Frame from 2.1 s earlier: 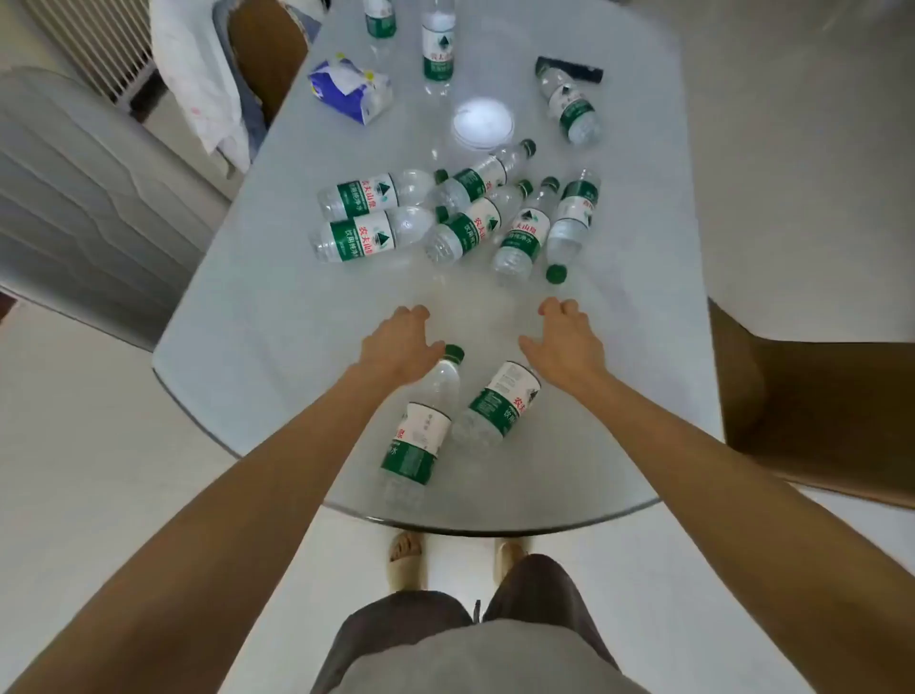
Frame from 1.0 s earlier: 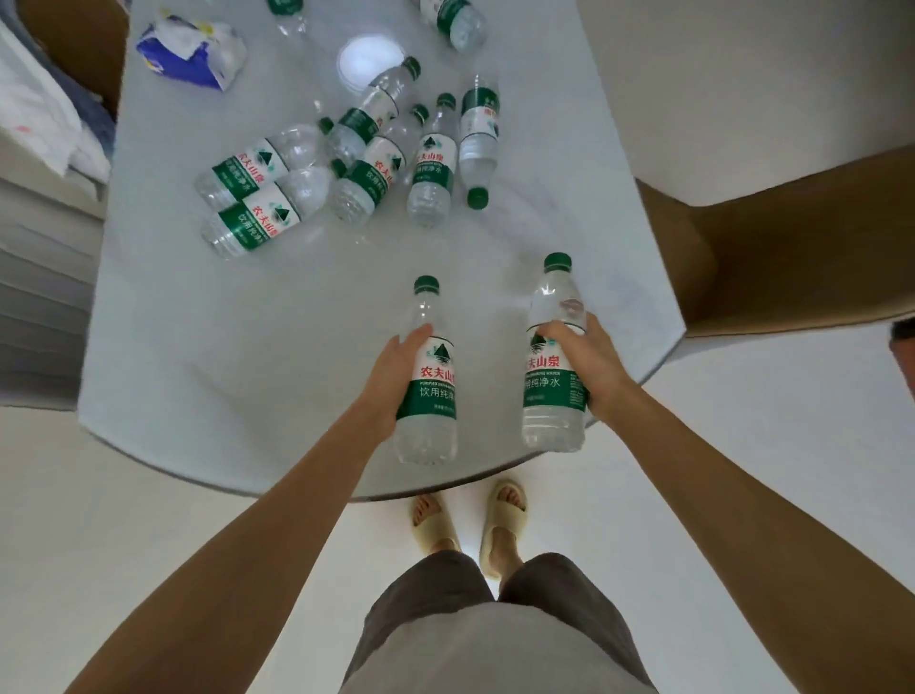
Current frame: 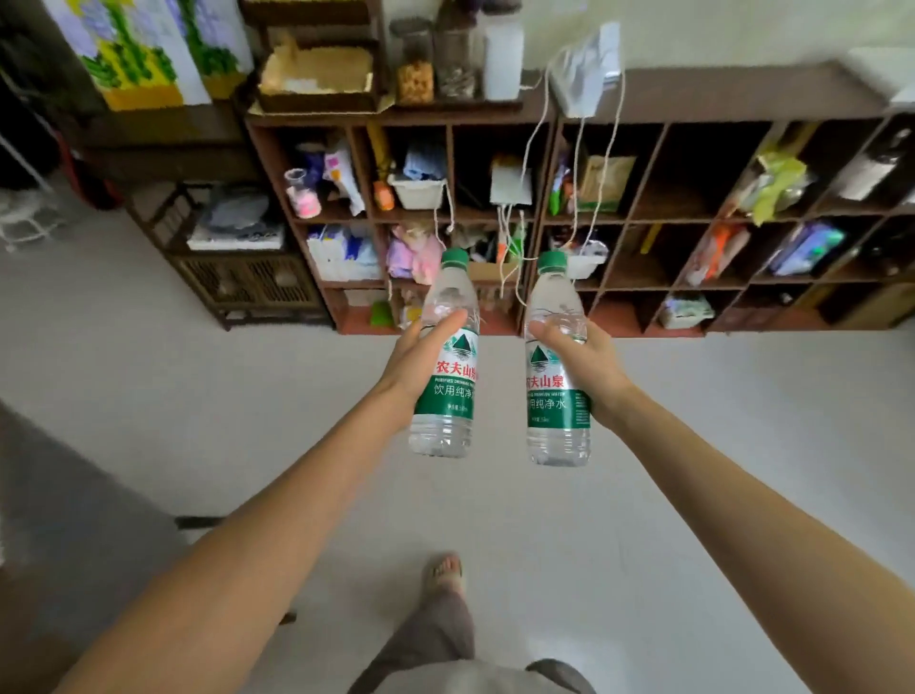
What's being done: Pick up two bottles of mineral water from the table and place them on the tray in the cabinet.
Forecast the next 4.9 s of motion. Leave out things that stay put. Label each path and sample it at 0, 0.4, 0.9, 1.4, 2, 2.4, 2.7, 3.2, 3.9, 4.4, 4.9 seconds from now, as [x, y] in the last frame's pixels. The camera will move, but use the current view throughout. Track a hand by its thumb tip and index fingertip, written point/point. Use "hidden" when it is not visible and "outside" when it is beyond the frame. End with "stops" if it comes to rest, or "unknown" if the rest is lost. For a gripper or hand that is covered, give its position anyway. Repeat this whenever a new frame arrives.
green-capped water bottle: [448, 358] [737, 198] outside outside outside outside outside outside outside outside outside
green-capped water bottle: [556, 362] [866, 216] outside outside outside outside outside outside outside outside outside
left hand: [470, 314]/[458, 324] [783, 160]/[764, 177] outside outside outside outside outside outside outside outside outside
right hand: [525, 329]/[539, 327] [859, 171]/[866, 182] outside outside outside outside outside outside outside outside outside

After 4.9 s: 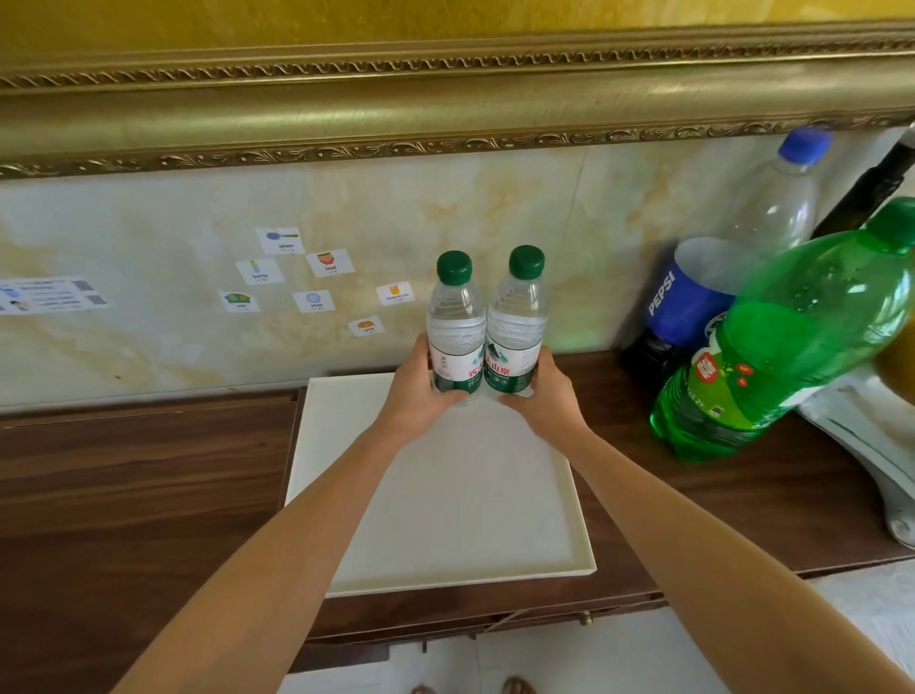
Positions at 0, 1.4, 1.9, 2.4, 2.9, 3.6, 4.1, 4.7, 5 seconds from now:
right hand: [499, 393]/[521, 356] outside unknown

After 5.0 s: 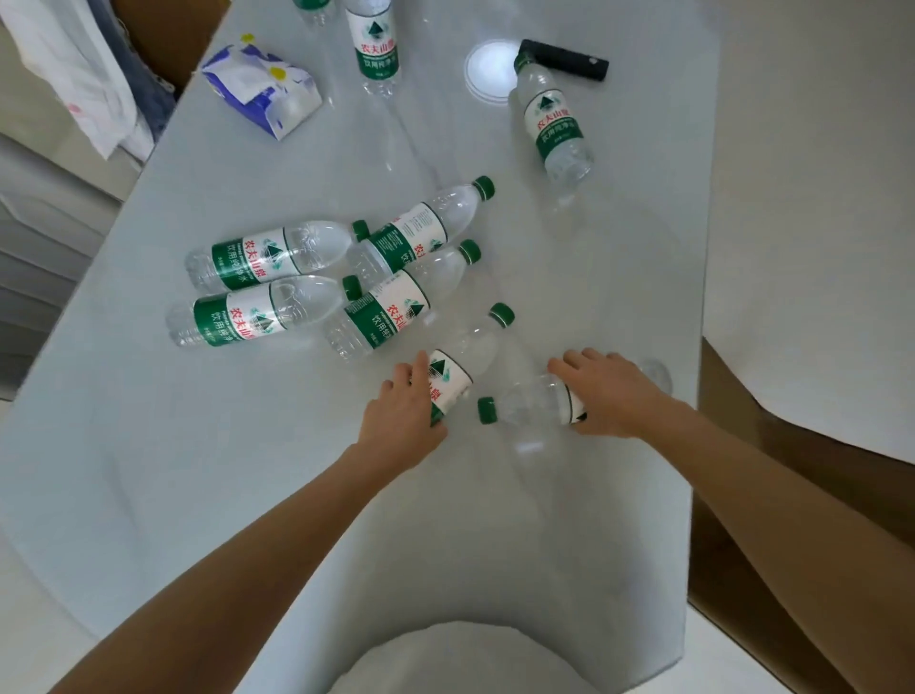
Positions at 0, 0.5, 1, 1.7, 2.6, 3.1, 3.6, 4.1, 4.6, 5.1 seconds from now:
green-capped water bottle: [452, 372] [453, 381] [461, 443] outside hidden hidden hidden hidden hidden hidden
green-capped water bottle: [572, 398] [566, 429] [585, 511] outside hidden hidden hidden hidden hidden hidden
left hand: [443, 419]/[425, 348] [463, 410]/[430, 354] [483, 458]/[475, 435] outside unknown
right hand: [568, 421]/[551, 371] [535, 434]/[568, 417] [558, 497]/[561, 479] outside unknown

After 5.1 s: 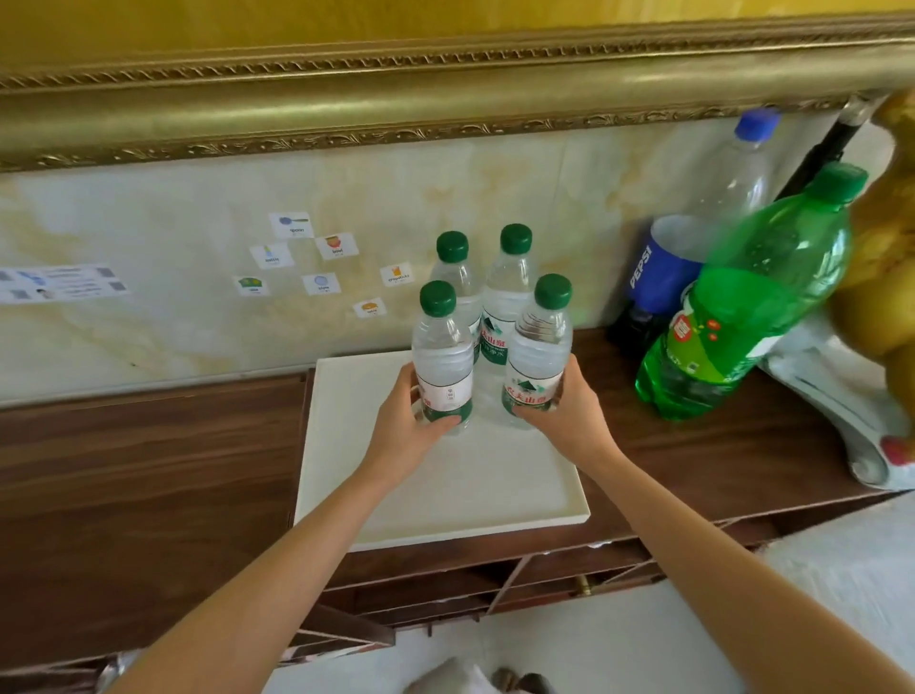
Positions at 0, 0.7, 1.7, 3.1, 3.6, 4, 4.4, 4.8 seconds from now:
green-capped water bottle: [443, 361] [468, 346] [472, 343] hidden hidden hidden hidden hidden
left hand: [460, 417]/[435, 364] [480, 403]/[452, 357] [479, 397]/[452, 355] outside unknown
right hand: [505, 402]/[535, 357] [502, 391]/[533, 345] [511, 388]/[540, 362] outside unknown

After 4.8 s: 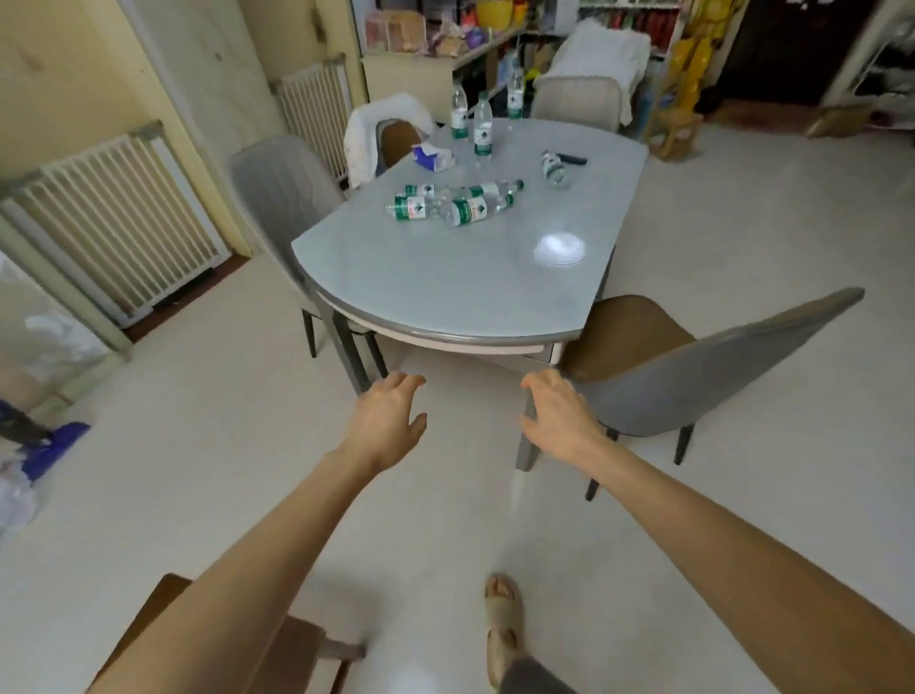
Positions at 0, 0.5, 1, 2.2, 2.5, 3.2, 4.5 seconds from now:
green-capped water bottle: [419, 209] [419, 209] [419, 209] [430, 216] [422, 225] [432, 206] outside
green-capped water bottle: [476, 209] [476, 209] [476, 209] [471, 235] [470, 236] [441, 236] outside
left hand: [423, 414]/[420, 380] [397, 250]/[395, 232] [386, 198]/[390, 180] [428, 222]/[421, 211] [423, 228]/[415, 219] [438, 204]/[440, 214] outside
right hand: [521, 412]/[525, 385] [448, 247]/[454, 233] [428, 206]/[442, 201] [456, 233]/[486, 233] [459, 233]/[486, 231] [433, 227]/[455, 229] outside

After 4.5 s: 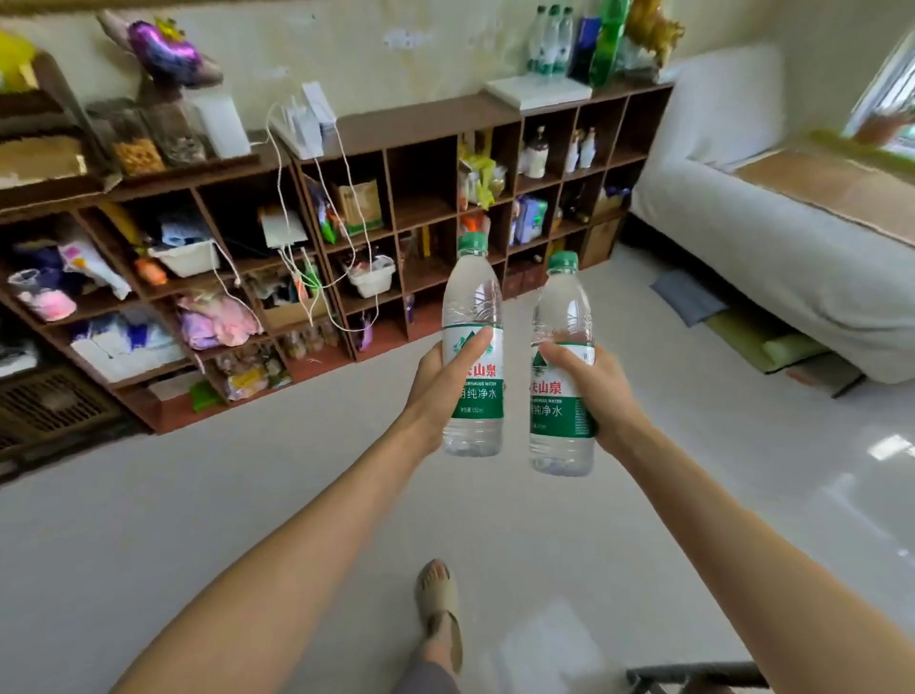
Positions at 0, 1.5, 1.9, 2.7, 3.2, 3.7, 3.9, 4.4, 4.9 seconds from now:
green-capped water bottle: [472, 348] [571, 48] [556, 48] [547, 53] [557, 51] stops
green-capped water bottle: [562, 366] [613, 43] [596, 39] [582, 40] [578, 49] stops
left hand: [491, 336]/[492, 341] [581, 38]/[578, 47] [565, 38]/[561, 46] [554, 51]/[545, 50] [568, 58]/[556, 48] [568, 72]/[553, 65] stops
right hand: [538, 350]/[539, 348] [604, 38]/[609, 37] [586, 35]/[590, 35] [572, 47]/[581, 36] [572, 68]/[578, 59] stops

